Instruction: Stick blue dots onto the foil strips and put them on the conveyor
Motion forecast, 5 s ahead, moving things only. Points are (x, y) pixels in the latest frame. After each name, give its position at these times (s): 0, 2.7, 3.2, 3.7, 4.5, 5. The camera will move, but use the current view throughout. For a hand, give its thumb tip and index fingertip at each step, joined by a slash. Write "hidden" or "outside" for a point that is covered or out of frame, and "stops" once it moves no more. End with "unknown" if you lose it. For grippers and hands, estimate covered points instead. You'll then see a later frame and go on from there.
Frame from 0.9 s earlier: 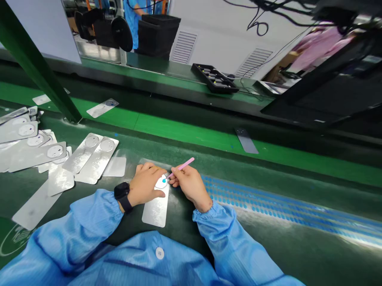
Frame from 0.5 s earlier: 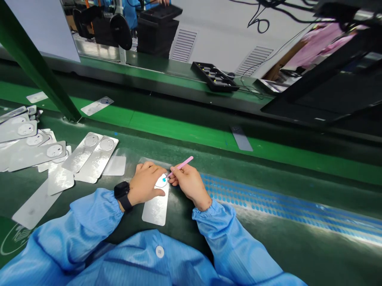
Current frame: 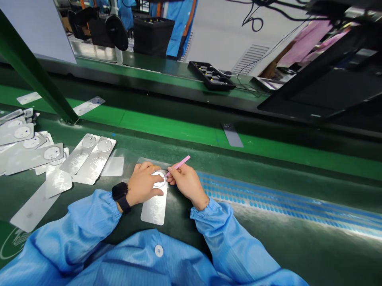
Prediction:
pink tweezers: (178, 165) hidden (162, 149) (205, 138) (189, 169) (190, 171)
silver foil strip: (155, 199) hidden (151, 102) stops
silver foil strip: (79, 154) (82, 148) (74, 149) (64, 143) (156, 199) (156, 200)
left hand: (162, 195)/(161, 184) (97, 153)/(90, 147) (78, 154)/(70, 142) (59, 146)/(61, 127) (153, 188)/(156, 174) (158, 194)/(161, 179)

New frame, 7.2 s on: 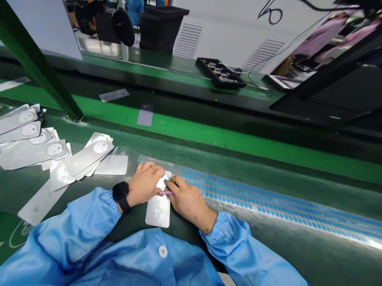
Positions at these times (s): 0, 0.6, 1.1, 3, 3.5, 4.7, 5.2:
pink tweezers: (167, 192) (167, 191) (176, 166) (200, 161) (198, 157) (205, 160) (188, 168)
silver foil strip: (158, 201) (158, 199) (163, 191) (96, 105) stops
silver foil strip: (145, 115) (145, 115) (145, 115) (112, 103) (126, 111) (161, 200) (162, 203)
blue dot sticker: hidden hidden hidden hidden (182, 165) (184, 169) (170, 183)
left hand: (163, 192)/(162, 179) (162, 192)/(159, 178) (158, 182)/(156, 169) (118, 103)/(102, 92) (114, 123)/(121, 97) (165, 203)/(165, 176) (168, 204)/(167, 179)
right hand: (168, 191)/(163, 184) (167, 190)/(162, 183) (169, 169)/(169, 164) (187, 160)/(188, 163) (187, 157)/(188, 161) (189, 156)/(192, 162) (174, 169)/(177, 175)

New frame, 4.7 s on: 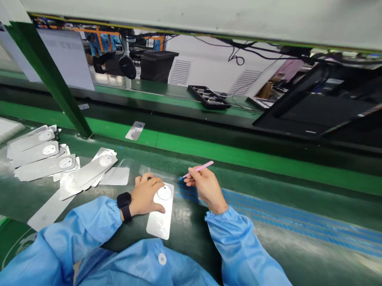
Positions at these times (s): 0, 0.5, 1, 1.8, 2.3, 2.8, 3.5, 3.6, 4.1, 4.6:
pink tweezers: (198, 170) (184, 178) (184, 179) (183, 178) (189, 176) (167, 199) (181, 160) (185, 137) (196, 163) (191, 169)
silver foil strip: (161, 211) (160, 210) (161, 209) (161, 208) (162, 208) (161, 208) (160, 184) (167, 156) (161, 133) (161, 133)
silver foil strip: (95, 169) (95, 169) (95, 169) (95, 169) (95, 169) (95, 169) (95, 169) (95, 169) (97, 167) (132, 182)
blue dot sticker: (180, 179) (168, 193) (169, 193) (168, 192) (168, 193) (171, 174) (175, 148) (175, 144) hidden hidden
left hand: (164, 214)/(164, 187) (168, 215)/(165, 190) (167, 214)/(165, 190) (165, 214)/(166, 194) (165, 213)/(166, 197) (165, 213)/(164, 193) (160, 182)/(156, 170) (130, 162)/(126, 155) (97, 161)/(91, 155) (126, 178)/(128, 163)
right hand: (184, 167)/(187, 173) (172, 180)/(175, 186) (172, 181)/(174, 186) (172, 181)/(173, 185) (179, 176)/(180, 181) (170, 203)/(165, 195) (170, 165)/(169, 163) (173, 144)/(174, 144) (188, 162)/(186, 167) (182, 172)/(183, 175)

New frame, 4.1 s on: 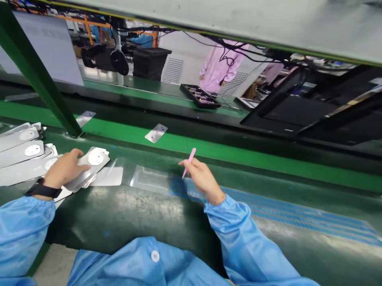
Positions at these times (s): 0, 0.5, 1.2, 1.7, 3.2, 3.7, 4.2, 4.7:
pink tweezers: (189, 161) (183, 167) (185, 167) (172, 170) (172, 171) (171, 172) (179, 175) (161, 199)
silver foil strip: (87, 168) (126, 182) (150, 199) (151, 205) stops
blue dot sticker: hidden hidden (172, 182) (159, 186) (159, 187) (159, 187) (159, 186) hidden
left hand: (87, 162)/(81, 156) (119, 179)/(121, 163) (151, 195)/(154, 183) (156, 205)/(156, 186) (155, 207)/(154, 188) (156, 205)/(158, 190) (156, 205)/(157, 189) (157, 206)/(154, 187)
right hand: (181, 161)/(179, 166) (176, 171)/(176, 173) (174, 168)/(178, 175) (161, 172)/(165, 179) (163, 175)/(163, 180) (162, 175)/(163, 179) (173, 179)/(169, 181) (160, 198)/(157, 191)

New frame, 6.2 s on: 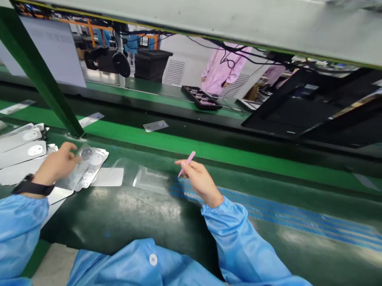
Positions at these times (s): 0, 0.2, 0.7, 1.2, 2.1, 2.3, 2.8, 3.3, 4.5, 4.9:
pink tweezers: (187, 163) (187, 173) (185, 174) (188, 173) (177, 176) (178, 176) (176, 176) (176, 177) (178, 187) (180, 173)
silver foil strip: (76, 167) (74, 167) (153, 202) (156, 209) (155, 209) (155, 209) (155, 208) (155, 207) (157, 208) (156, 175)
blue dot sticker: hidden hidden (171, 187) (174, 188) (164, 193) (164, 192) (164, 192) (164, 192) (169, 191) hidden
left hand: (79, 156)/(76, 149) (74, 153)/(74, 142) (151, 193)/(154, 186) (158, 206)/(159, 188) (158, 207)/(159, 189) (158, 206)/(159, 189) (157, 205)/(162, 197) (156, 204)/(162, 197) (168, 204)/(164, 181) (88, 155)/(89, 151)
right hand: (179, 162)/(175, 166) (177, 174)/(178, 179) (175, 177)/(177, 179) (177, 173)/(179, 181) (167, 180)/(168, 185) (167, 180)/(168, 185) (167, 180)/(168, 184) (166, 181)/(167, 185) (170, 193)/(169, 185) unknown

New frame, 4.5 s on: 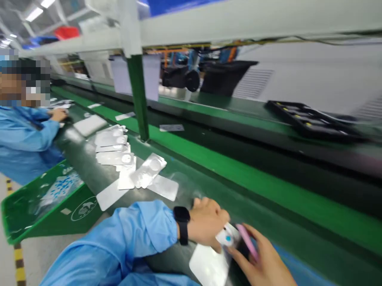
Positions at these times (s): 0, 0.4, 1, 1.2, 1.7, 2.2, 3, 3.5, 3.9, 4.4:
pink tweezers: (248, 241) (258, 223) (275, 194) (292, 213) (305, 224) (264, 232) (269, 236) (242, 216) stops
silver foil strip: (215, 254) (224, 210) (237, 151) stops
silver foil strip: (115, 159) (115, 159) (116, 157) (118, 157) (137, 171) (180, 203) (206, 249) stops
blue dot sticker: hidden hidden hidden hidden hidden hidden (239, 247) (219, 234) stops
left hand: (224, 254)/(223, 220) (152, 158)/(153, 155) (135, 157)/(129, 154) (136, 158)/(131, 151) unknown

